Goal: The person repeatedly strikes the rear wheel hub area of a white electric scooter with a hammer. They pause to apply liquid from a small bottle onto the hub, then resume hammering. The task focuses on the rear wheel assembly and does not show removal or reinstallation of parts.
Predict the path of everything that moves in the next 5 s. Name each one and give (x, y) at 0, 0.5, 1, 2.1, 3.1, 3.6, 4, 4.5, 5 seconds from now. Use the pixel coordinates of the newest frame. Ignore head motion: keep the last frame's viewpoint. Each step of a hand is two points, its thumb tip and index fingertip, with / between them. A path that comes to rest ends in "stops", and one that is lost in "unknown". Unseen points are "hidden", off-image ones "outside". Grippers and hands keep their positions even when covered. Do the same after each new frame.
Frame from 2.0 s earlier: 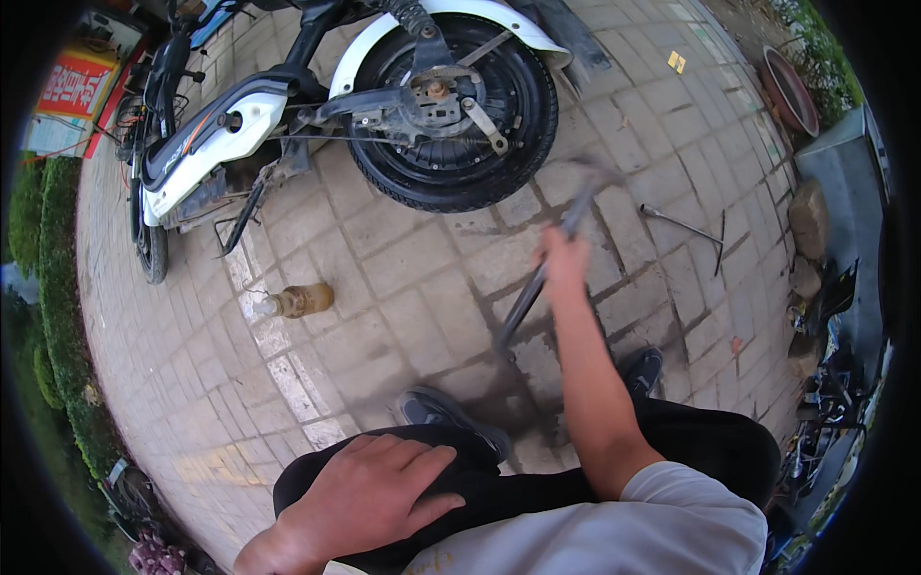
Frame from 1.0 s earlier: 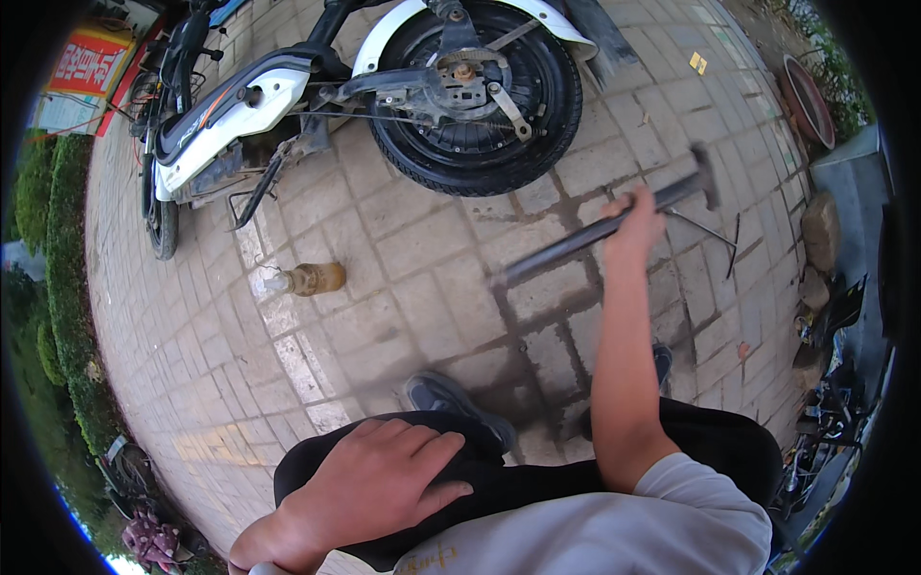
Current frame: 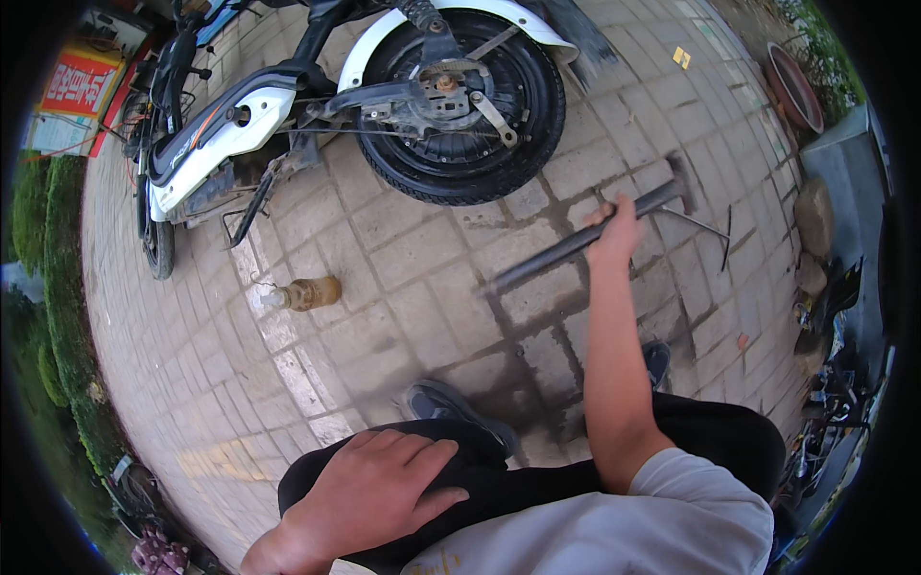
long-handled metal hammer: (604, 226) (391, 337) (601, 225) (506, 236) (480, 256) (509, 228) (517, 223) (506, 222) (450, 284)
metal drum brake lever arm: (494, 118) (494, 118) (494, 118) (494, 118) (494, 118) (494, 118) (472, 123) (490, 118) (471, 125)
right hand: (606, 193)/(605, 207) (401, 357)/(405, 345) (623, 192)/(616, 199) (483, 232)/(486, 239) (468, 275)/(479, 278) (492, 219)/(500, 232) (504, 230)/(511, 238) (487, 216)/(494, 231) (438, 300)/(453, 294)

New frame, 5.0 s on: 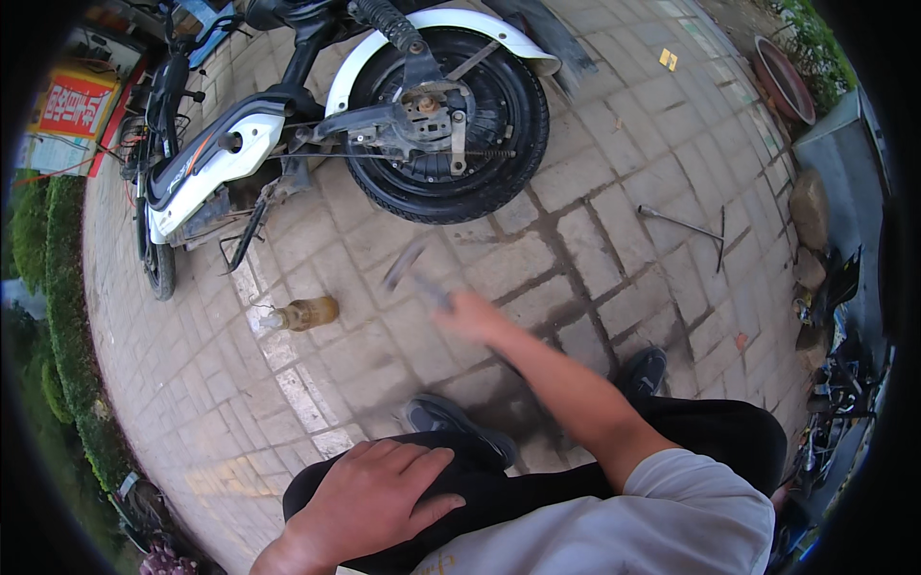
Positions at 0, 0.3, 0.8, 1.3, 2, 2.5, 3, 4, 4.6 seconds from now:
long-handled metal hammer: (443, 300) (467, 246) (501, 244) (463, 241) (552, 220) (530, 233) (490, 234) (476, 246) (530, 244)
plastic syringe: (272, 321) (272, 321) (272, 321) (272, 321) (272, 321) (272, 321) (272, 321) (179, 292) (424, 76)
left hand: (454, 502)/(444, 457) (452, 505)/(435, 464) (454, 502)/(447, 457) (467, 523)/(443, 486) (336, 433)/(329, 427) (380, 380)/(385, 376) (308, 366)/(308, 362) (151, 294)/(154, 279) (379, 13)/(408, 45)
right hand: (432, 316)/(447, 309) (446, 246)/(458, 264) (486, 248)/(490, 258) (441, 240)/(454, 257) (541, 214)/(531, 228) (500, 233)/(503, 249) (475, 229)/(482, 247) (458, 247)/(470, 264) (518, 233)/(517, 254)

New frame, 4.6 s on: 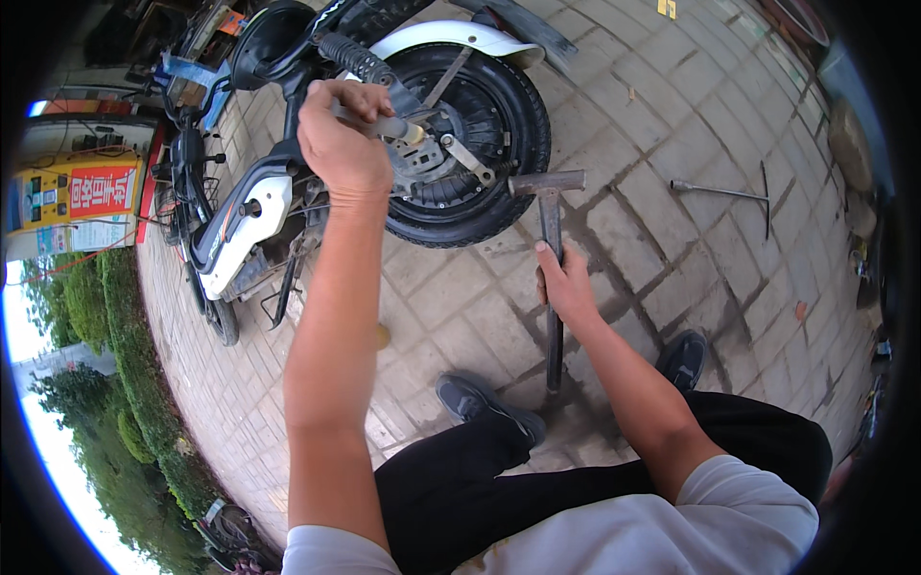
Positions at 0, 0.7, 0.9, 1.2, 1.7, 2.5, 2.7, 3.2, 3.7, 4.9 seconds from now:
long-handled metal hammer: (554, 252) (545, 260) (544, 261) (544, 261) (543, 263) (542, 263) (543, 265) (542, 267) (542, 266) (491, 305)
plastic syringe: (383, 125) (406, 125) (405, 124) (404, 122) (406, 119) (408, 117) (405, 118) (407, 116) (390, 114) (280, 400)
left hand: (312, 83)/(353, 102) (361, 90)/(393, 86) (361, 87)/(390, 84) (360, 84)/(389, 82) (360, 83)/(393, 81) (360, 79)/(393, 77) (356, 79)/(388, 75) (358, 75)/(390, 72) (393, 94)/(387, 83) (268, 403)/(271, 398)
right hand: (539, 243)/(543, 263) (530, 255)/(534, 274) (529, 256)/(533, 275) (528, 258)/(530, 276) (527, 260)/(529, 276) (526, 260)/(530, 277) (527, 260)/(530, 276) (525, 262)/(529, 276) (527, 259)/(529, 274) (474, 305)/(497, 309)

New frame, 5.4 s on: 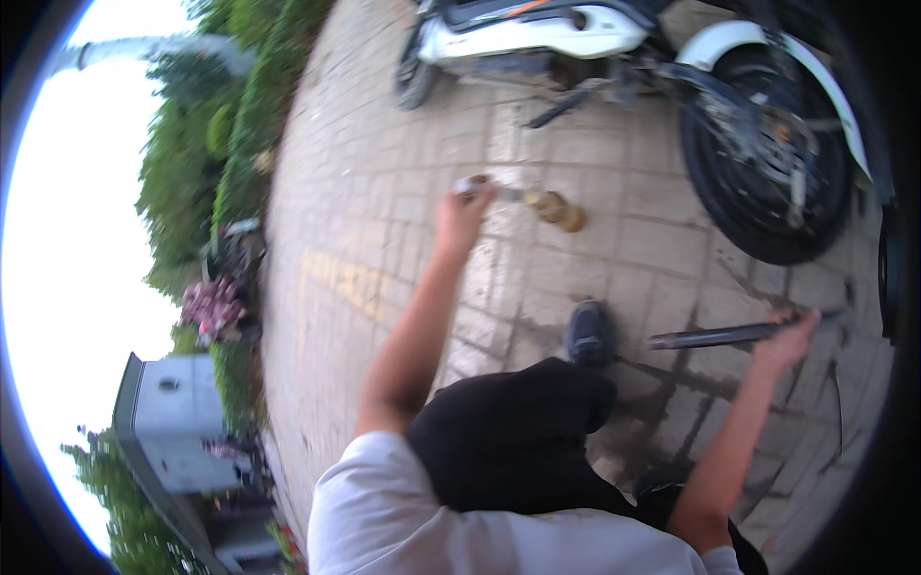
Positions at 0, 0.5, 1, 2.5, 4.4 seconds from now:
long-handled metal hammer: (763, 331) (717, 270) (747, 296) (746, 281) (738, 278)
plastic syringe: (491, 191) (522, 190) (566, 194) stops
left hand: (489, 187)/(484, 182) (538, 195)/(513, 185) (484, 182)/(460, 159) unknown
right hand: (814, 308)/(798, 310) (710, 268)/(712, 289) (742, 285)/(724, 306) (755, 265)/(741, 283) (736, 263)/(726, 277)

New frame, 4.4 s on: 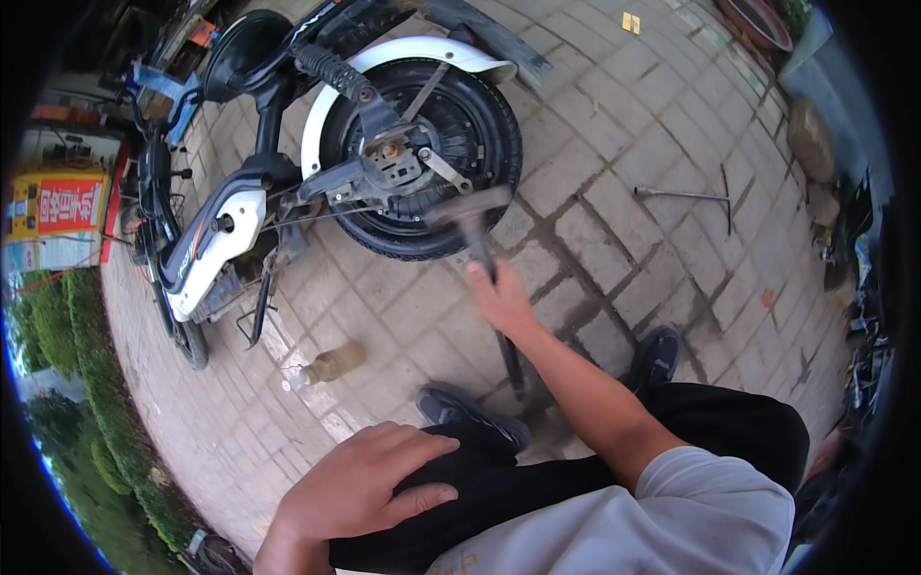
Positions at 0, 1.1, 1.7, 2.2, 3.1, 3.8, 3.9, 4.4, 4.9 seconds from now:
long-handled metal hammer: (485, 264) (444, 304) (435, 331) (490, 259) (447, 315) (599, 232) (609, 230) (455, 285) (497, 246)
metal drum brake lever arm: (445, 170) (445, 170) (445, 170) (446, 167) (421, 181) (421, 181) (421, 181) (421, 181) (431, 172)
right hand: (467, 262)/(479, 272) (437, 315)/(454, 309) (432, 339)/(452, 328) (469, 274)/(485, 283) (433, 325)/(458, 323) (616, 182)/(600, 207) (622, 186)/(608, 209) (437, 289)/(454, 294) (480, 252)/(499, 262)

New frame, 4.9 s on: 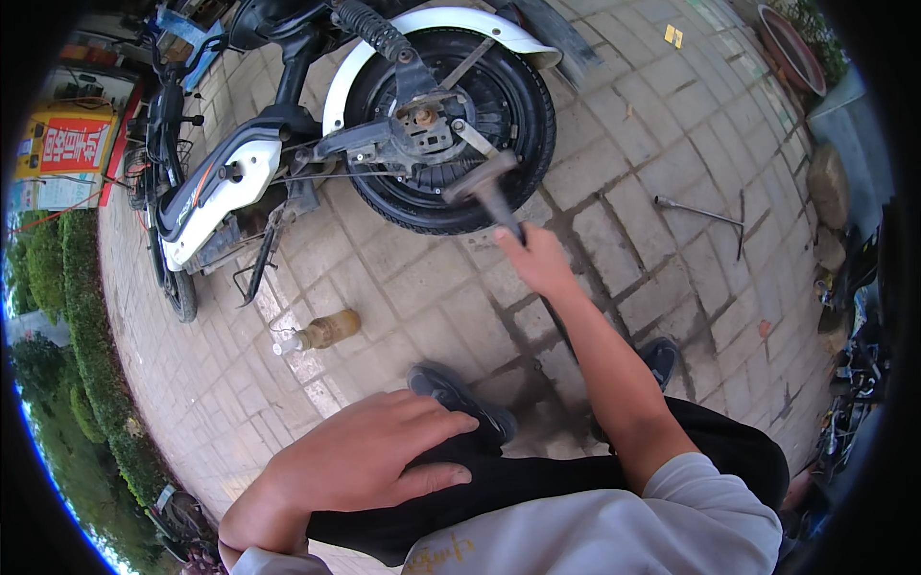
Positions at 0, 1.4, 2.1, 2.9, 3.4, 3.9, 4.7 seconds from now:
long-handled metal hammer: (514, 231) (602, 221) (492, 252) (448, 276) (583, 243) (472, 261) (539, 243)
left hand: (464, 481)/(472, 425) (459, 491)/(471, 437) (458, 490)/(468, 435) (468, 483)/(472, 425) (470, 473)/(476, 413) (227, 271)/(229, 281) (270, 238)/(264, 249)
right hand: (498, 235)/(513, 248) (607, 189)/(591, 211) (483, 239)/(490, 263) (434, 277)/(454, 289) (601, 190)/(583, 214) (451, 264)/(470, 275) (526, 235)/(525, 258)

